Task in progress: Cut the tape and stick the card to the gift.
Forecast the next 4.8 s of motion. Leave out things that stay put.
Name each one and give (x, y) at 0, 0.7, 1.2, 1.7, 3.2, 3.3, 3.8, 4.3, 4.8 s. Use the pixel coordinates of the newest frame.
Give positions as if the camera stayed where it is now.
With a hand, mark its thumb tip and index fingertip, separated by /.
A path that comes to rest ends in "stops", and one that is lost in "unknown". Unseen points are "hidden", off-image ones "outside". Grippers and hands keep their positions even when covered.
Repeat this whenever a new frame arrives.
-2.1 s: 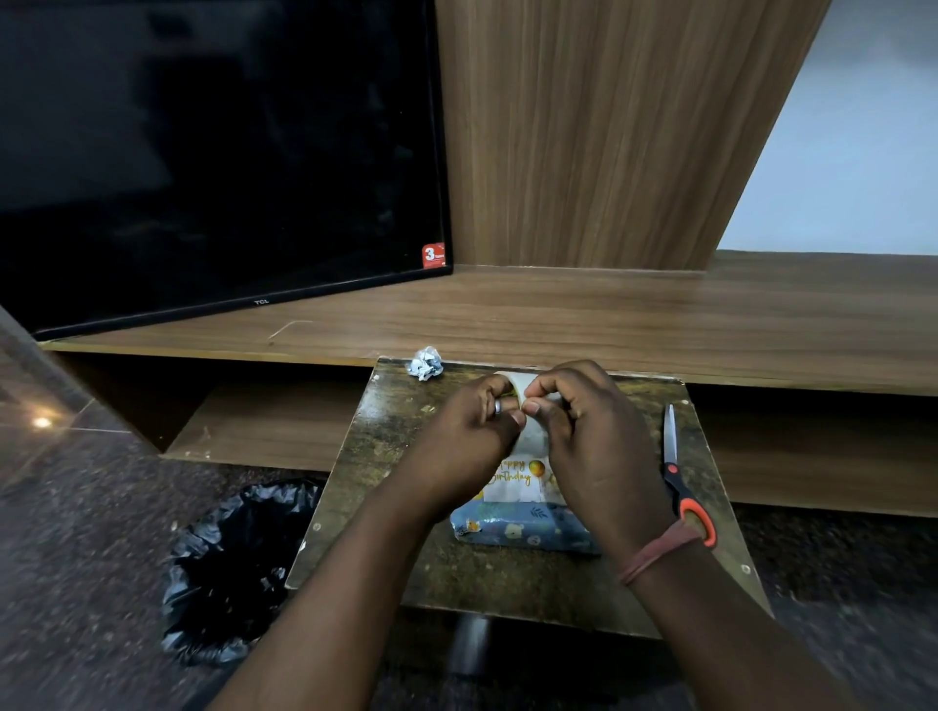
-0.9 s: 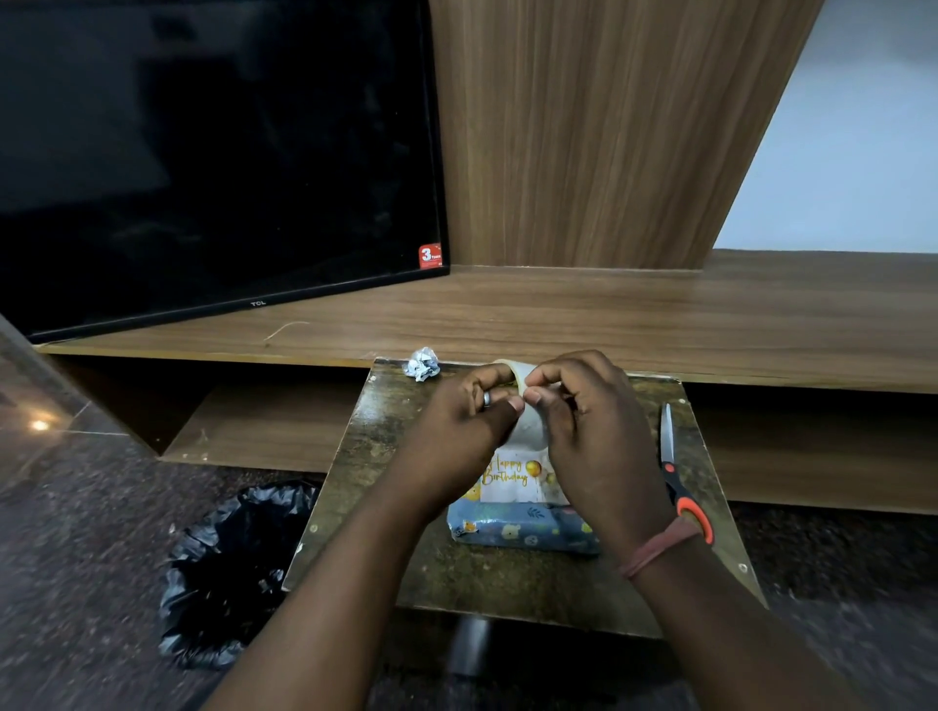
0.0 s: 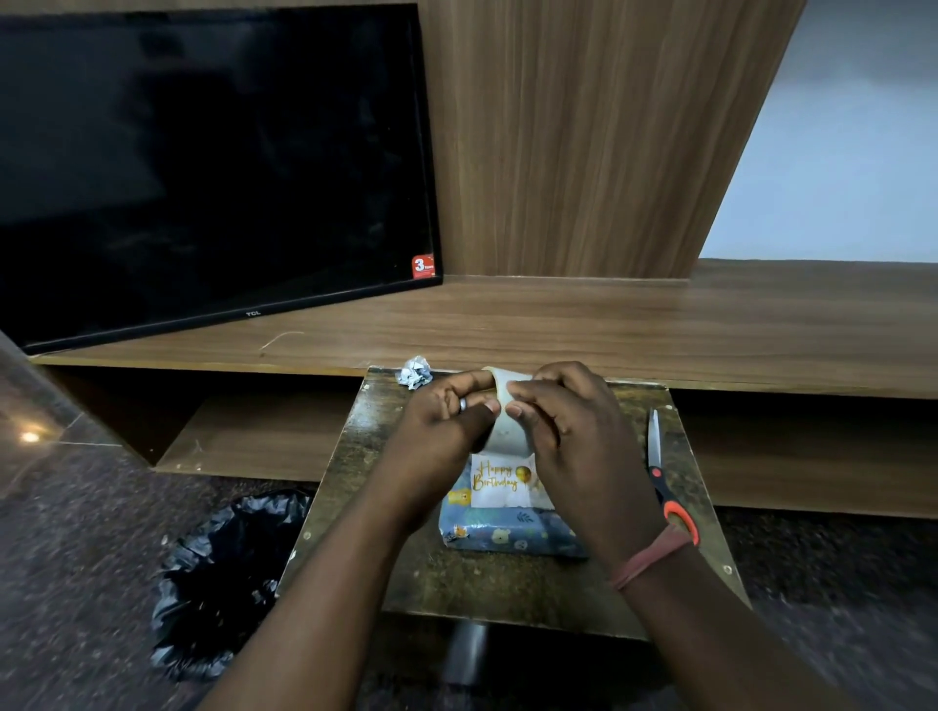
roll of clear tape with yellow core: (507, 406) (501, 394) (502, 398) (517, 391) (510, 385) (510, 388) (512, 391) (505, 401) (506, 402)
left hand: (492, 402)/(492, 375) (509, 413)/(516, 368) (508, 420)/(517, 409) (497, 401)/(511, 371) (501, 412)/(522, 364) (500, 414)/(523, 366) (488, 384)/(501, 375) (481, 399)/(495, 401) (482, 408)/(504, 398)
right hand: (518, 404)/(515, 390) (524, 404)/(517, 402) (525, 405)/(517, 408) (528, 394)/(544, 364) (521, 404)/(533, 370) (521, 407)/(533, 375) (525, 399)/(538, 372) (515, 407)/(529, 376) (516, 411)/(530, 380)

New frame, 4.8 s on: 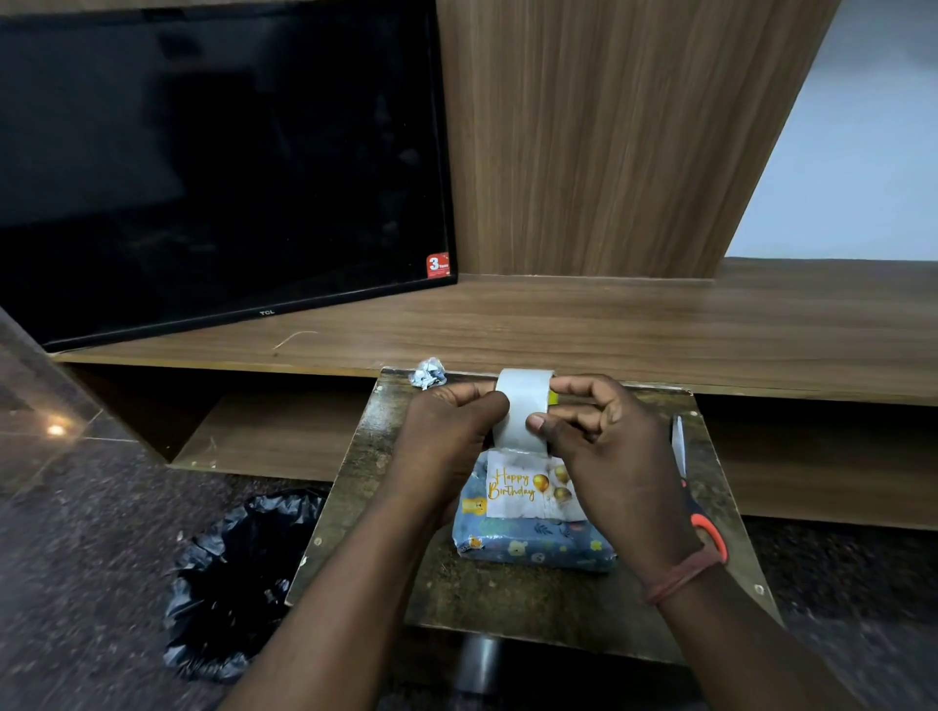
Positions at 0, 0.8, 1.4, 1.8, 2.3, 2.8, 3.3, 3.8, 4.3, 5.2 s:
roll of clear tape with yellow core: (523, 409) (522, 407) (519, 406) (520, 398) (520, 403) (519, 400) (524, 395) stops

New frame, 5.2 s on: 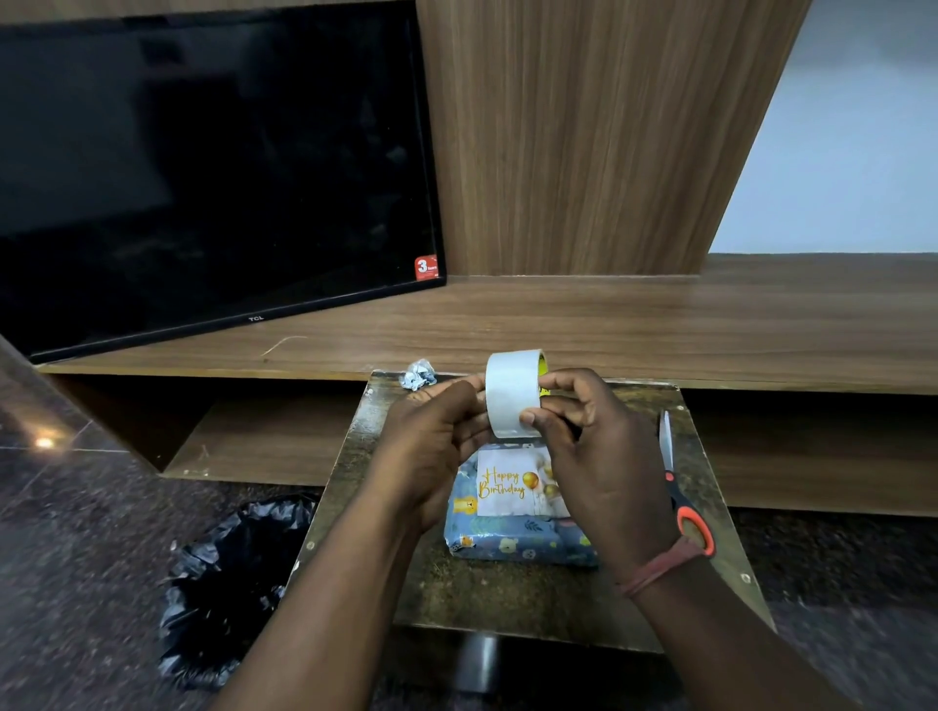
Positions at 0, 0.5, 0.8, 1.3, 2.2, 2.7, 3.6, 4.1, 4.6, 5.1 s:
roll of clear tape with yellow core: (514, 393) (510, 394) (512, 392) (521, 391) (512, 384) (505, 381) (499, 385) (503, 388) (501, 380) (498, 379)
left hand: (482, 399)/(501, 386) (487, 407)/(501, 389) (487, 409)/(504, 386) (503, 408)/(521, 379) (532, 414)/(544, 379) (521, 422)/(523, 420) (531, 411)/(544, 390) (539, 408)/(537, 413) (532, 403)/(552, 373) (531, 402)/(537, 411)
right hand: (531, 411)/(541, 383) (522, 414)/(537, 382) (527, 414)/(537, 386) (536, 404)/(548, 378) (536, 405)/(535, 397) (524, 410)/(522, 410) (543, 394)/(536, 392) (550, 397)/(545, 404) (539, 387)/(540, 374) (547, 390)/(541, 384)

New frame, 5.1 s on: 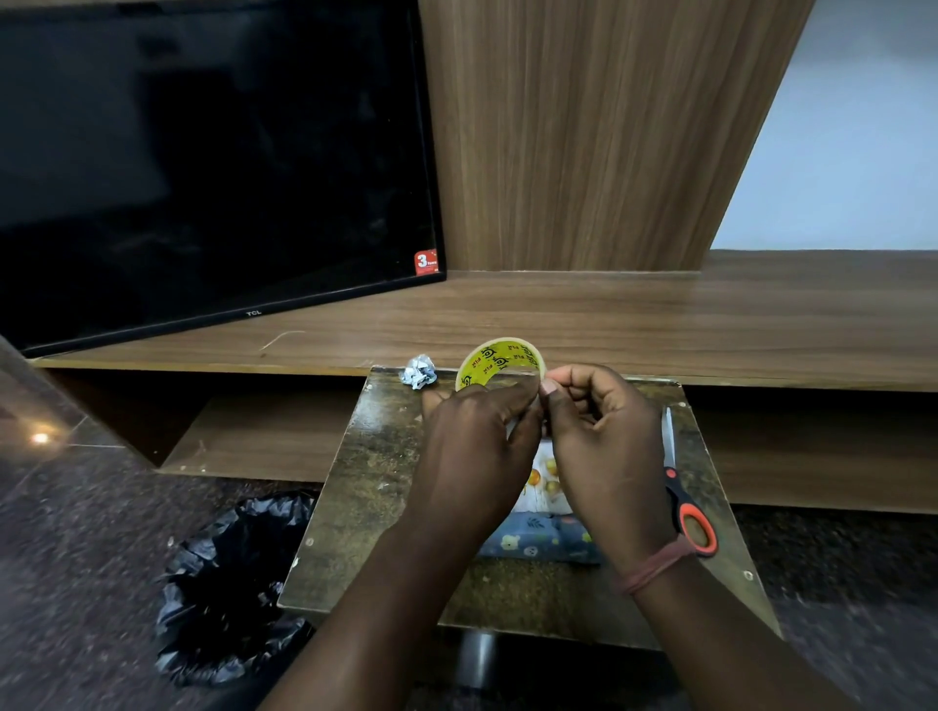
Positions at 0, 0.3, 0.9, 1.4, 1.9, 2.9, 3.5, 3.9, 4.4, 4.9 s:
roll of clear tape with yellow core: (501, 374) (500, 374) (506, 372) (503, 369) (494, 375) (537, 348) (532, 362) (547, 374) (517, 375) (510, 379)
left hand: (534, 397)/(540, 407) (540, 395)/(548, 398) (532, 392)/(542, 359) (539, 395)/(548, 367) (531, 392)/(543, 406) (558, 380)/(561, 340) (571, 385)/(579, 340) (543, 383)/(548, 369) (542, 409)/(546, 402) (544, 412)/(560, 397)
right hand: (550, 385)/(544, 379) (556, 384)/(544, 383) (549, 383)/(543, 360) (553, 378)/(546, 376) (550, 385)/(542, 389) (577, 362)/(568, 359) (581, 373)/(576, 383) (569, 377)/(566, 356) (554, 383)/(543, 361) (557, 386)/(548, 384)

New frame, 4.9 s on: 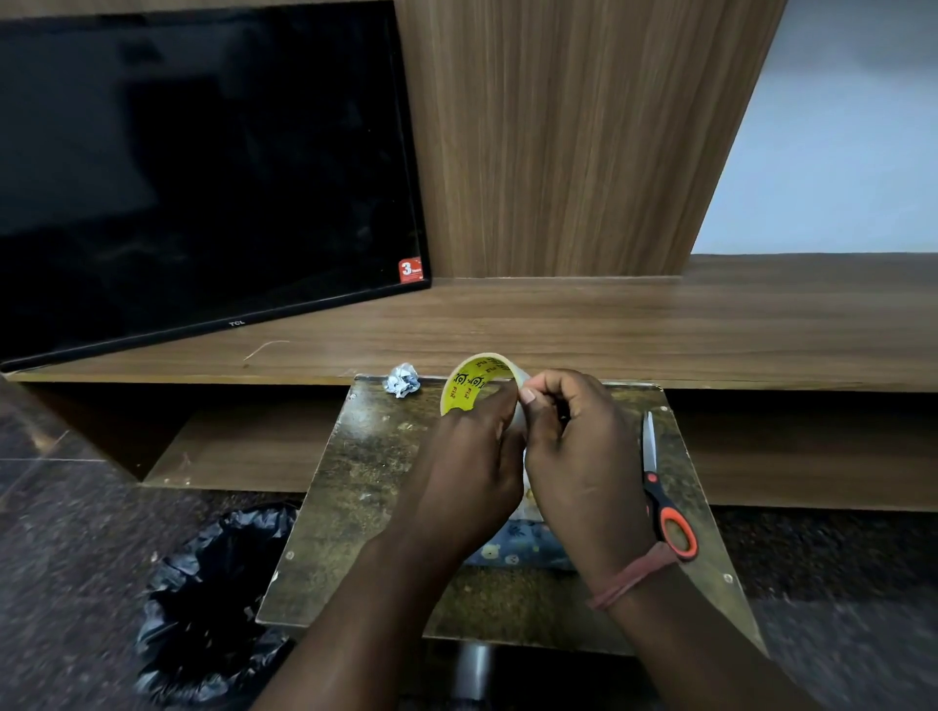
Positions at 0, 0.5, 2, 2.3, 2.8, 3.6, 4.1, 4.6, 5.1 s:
roll of clear tape with yellow core: (487, 387) (490, 380) (509, 389) (511, 382) (516, 386) (514, 394) (516, 396) (494, 389) (506, 389)
left hand: (521, 420)/(536, 404) (503, 421)/(527, 413) (492, 382)/(508, 390) (494, 382)/(511, 378) (498, 385)/(518, 378) (493, 385)/(509, 391) (500, 389)/(514, 392) (480, 368)/(494, 382) (502, 381)/(508, 381)
right hand: (533, 394)/(524, 392) (523, 386)/(524, 359) (525, 396)/(512, 415) (532, 390)/(541, 425) (533, 394)/(553, 439) (524, 411)/(524, 437) (534, 418)/(540, 447) (522, 405)/(519, 405) (535, 409)/(534, 419)

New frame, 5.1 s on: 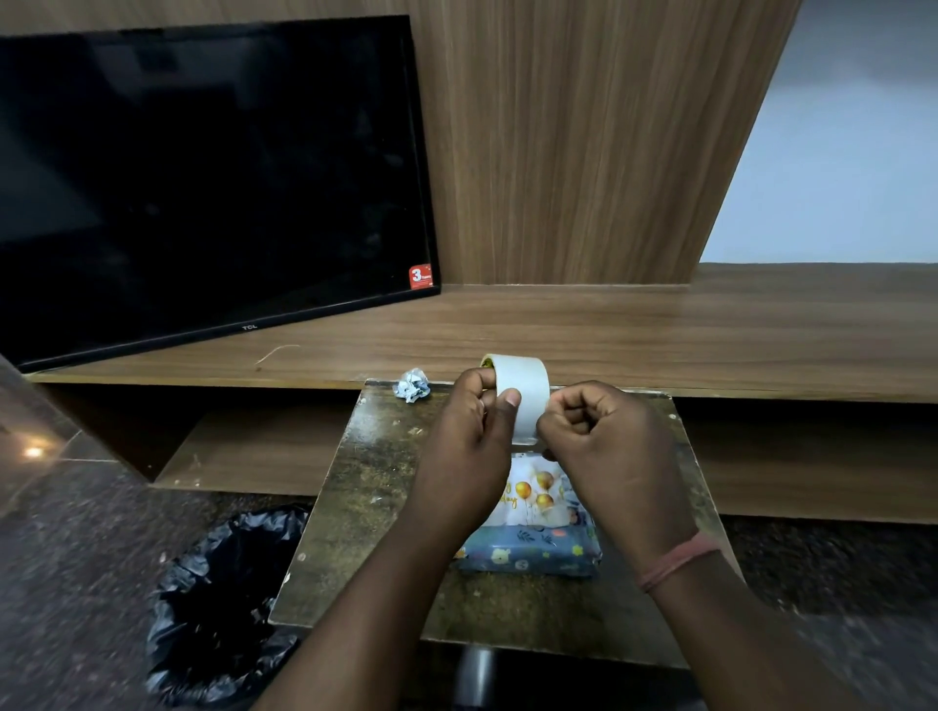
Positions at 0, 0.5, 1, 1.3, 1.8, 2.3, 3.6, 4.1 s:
left hand: (514, 387)/(519, 387) (513, 388)/(525, 392) (516, 386)/(512, 373) (531, 392)/(529, 383) (524, 390)/(518, 378) (531, 401)/(518, 385) stops
right hand: (546, 416)/(546, 425) (559, 406)/(549, 418) (549, 401)/(547, 401) (556, 408)/(557, 418) (569, 392)/(555, 391) (556, 411)/(554, 420) (549, 412)/(545, 413) (543, 401)/(538, 404)

